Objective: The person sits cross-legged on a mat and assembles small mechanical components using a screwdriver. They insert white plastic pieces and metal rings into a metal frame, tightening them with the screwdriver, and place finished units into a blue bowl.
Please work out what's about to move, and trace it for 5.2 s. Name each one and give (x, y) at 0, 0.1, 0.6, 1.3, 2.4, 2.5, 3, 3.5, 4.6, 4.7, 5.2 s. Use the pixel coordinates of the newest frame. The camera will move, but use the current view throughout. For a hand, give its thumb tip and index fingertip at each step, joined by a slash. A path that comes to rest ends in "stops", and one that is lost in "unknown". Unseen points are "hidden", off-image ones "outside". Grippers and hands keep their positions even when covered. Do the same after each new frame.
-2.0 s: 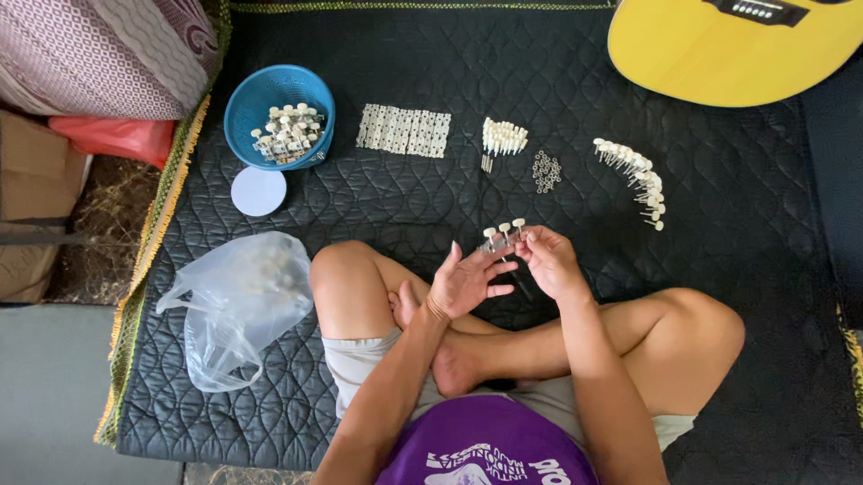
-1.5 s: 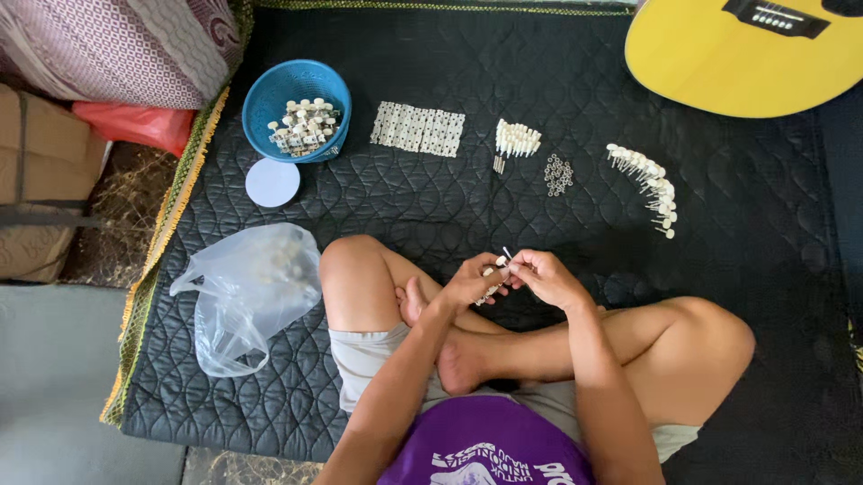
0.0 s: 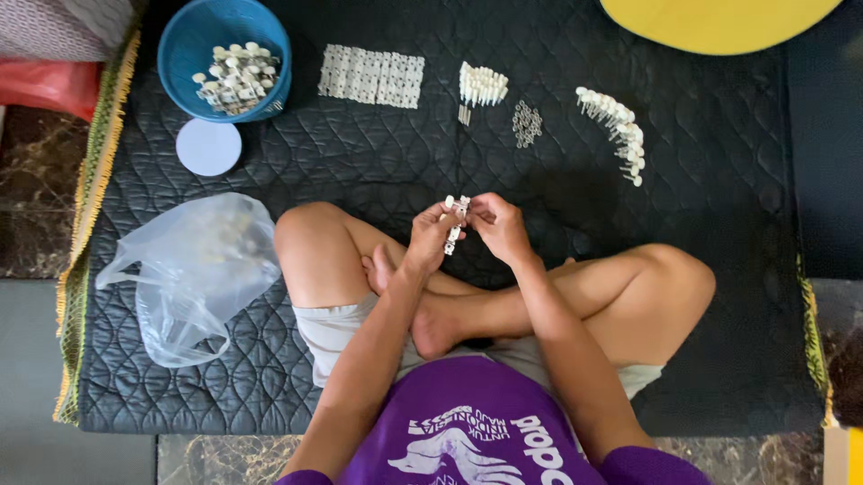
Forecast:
small metal ring: hidden hidden hidden hidden hidden hidden hidden (534, 139) (470, 208) stops
right hand: (465, 217)/(467, 201) (463, 216)/(464, 204) (465, 215)/(466, 209) (469, 217)/(466, 212) (469, 216)/(465, 211) (469, 217)/(465, 210) (540, 152)/(536, 147) (534, 139)/(536, 135) (471, 209)/(470, 205) stops

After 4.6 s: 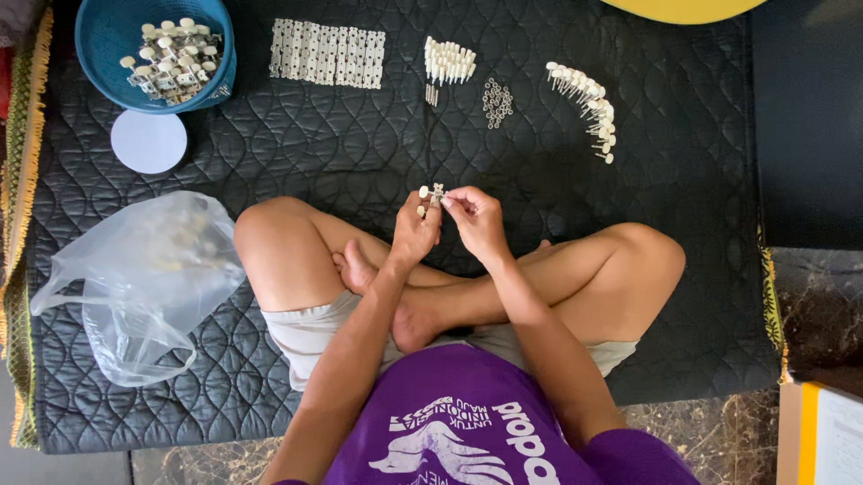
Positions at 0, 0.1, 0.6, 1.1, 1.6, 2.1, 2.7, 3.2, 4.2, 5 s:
black-handled screwdriver: (465, 215) (465, 215) (465, 215) (465, 215) (465, 215) (465, 215) (465, 215) (465, 215) (464, 186) (459, 194)
right hand: (445, 200)/(444, 196) (441, 202)/(440, 198) (441, 200)/(439, 197) (440, 200)/(439, 200) (438, 200)/(438, 202) (438, 200)/(439, 202) (439, 201)/(441, 202) (468, 189)/(469, 188) (475, 192)/(467, 182) (461, 197)/(458, 195)

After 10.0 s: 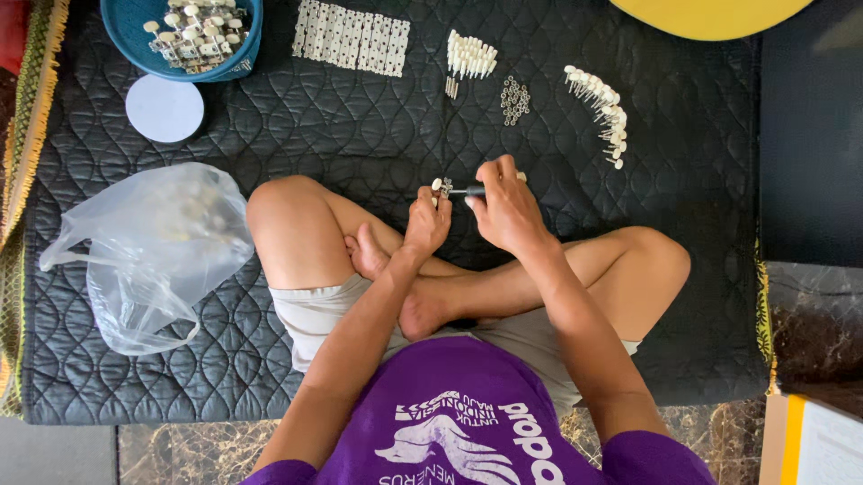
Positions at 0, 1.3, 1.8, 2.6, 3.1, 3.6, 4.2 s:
three-knob guitar tuner assembly: (442, 191) (442, 192) (442, 190) (442, 191) (456, 199) (469, 226) (464, 217)
black-handled screwdriver: (476, 191) (477, 193) (474, 192) (478, 199) (492, 200) stops
left hand: (448, 205)/(440, 203) (445, 205)/(438, 206) (445, 195)/(436, 194) (446, 197)/(436, 188) (456, 209)/(460, 201) (479, 229)/(479, 225) (468, 214)/(466, 216)
right hand: (473, 198)/(482, 184) (478, 190)/(486, 188) (479, 195)/(477, 192) (480, 200)/(481, 202) (500, 217)/(502, 209) (478, 212)/(473, 212) (477, 209)/(473, 207)

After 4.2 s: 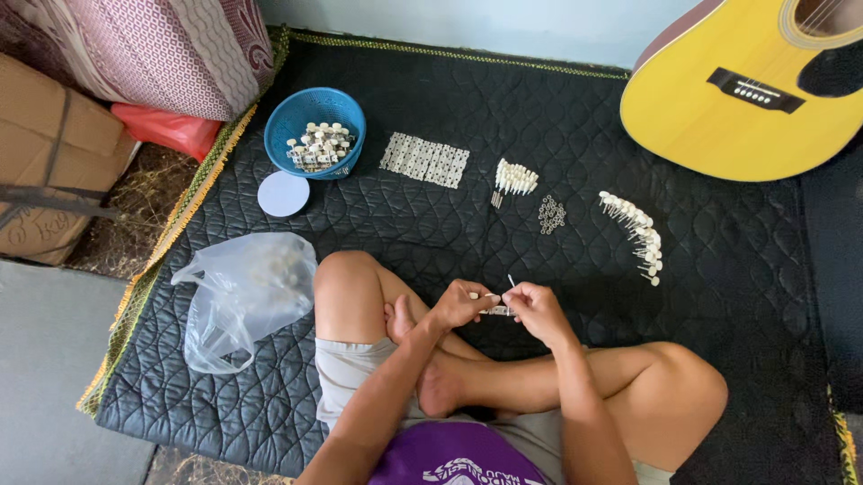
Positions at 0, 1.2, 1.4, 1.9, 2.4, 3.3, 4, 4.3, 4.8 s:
three-knob guitar tuner assembly: (494, 304) (363, 149) (331, 131) (324, 128) stops
perforated metal tuner plate: (460, 170) (460, 170) (460, 170) (460, 170) (460, 170) (453, 215) (489, 262) (502, 256) (526, 248)
left hand: (496, 300)/(494, 302) (441, 233)/(445, 234) (435, 229)/(435, 233) (436, 238)/(437, 241) (430, 231)/(436, 235) (431, 213)/(440, 222) (498, 269)/(497, 271) (504, 265)/(496, 253) (532, 256)/(525, 258)
right hand: (506, 299)/(503, 297) (366, 146)/(366, 142) (335, 122)/(335, 121) (325, 127)/(319, 114) (450, 165)/(448, 160) (447, 217)/(452, 222) (506, 287)/(507, 281) (539, 276)/(537, 264) (566, 266)/(572, 247)

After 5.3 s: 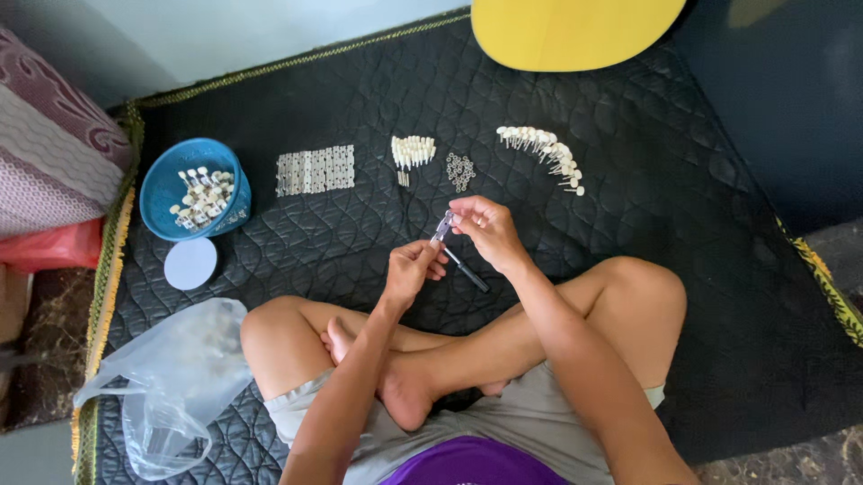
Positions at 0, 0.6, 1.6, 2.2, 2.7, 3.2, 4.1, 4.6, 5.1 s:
perforated metal tuner plate: (440, 232) (437, 238) (437, 237) (435, 239) (423, 230) (420, 232) (416, 233) (421, 237) (420, 241)
left hand: (436, 241)/(443, 247) (434, 245)/(442, 245) (427, 238)/(442, 247) (426, 239)/(442, 247) (419, 230)/(417, 225) (416, 229)/(416, 219) (417, 233)/(424, 226) stops
right hand: (456, 220)/(452, 204) (442, 227)/(438, 214) (445, 224)/(434, 218) (440, 229)/(434, 216) (442, 229)/(445, 220) (436, 241)/(437, 239) (561, 159)/(560, 152) (585, 189)/(587, 183) (570, 206)/(569, 198)

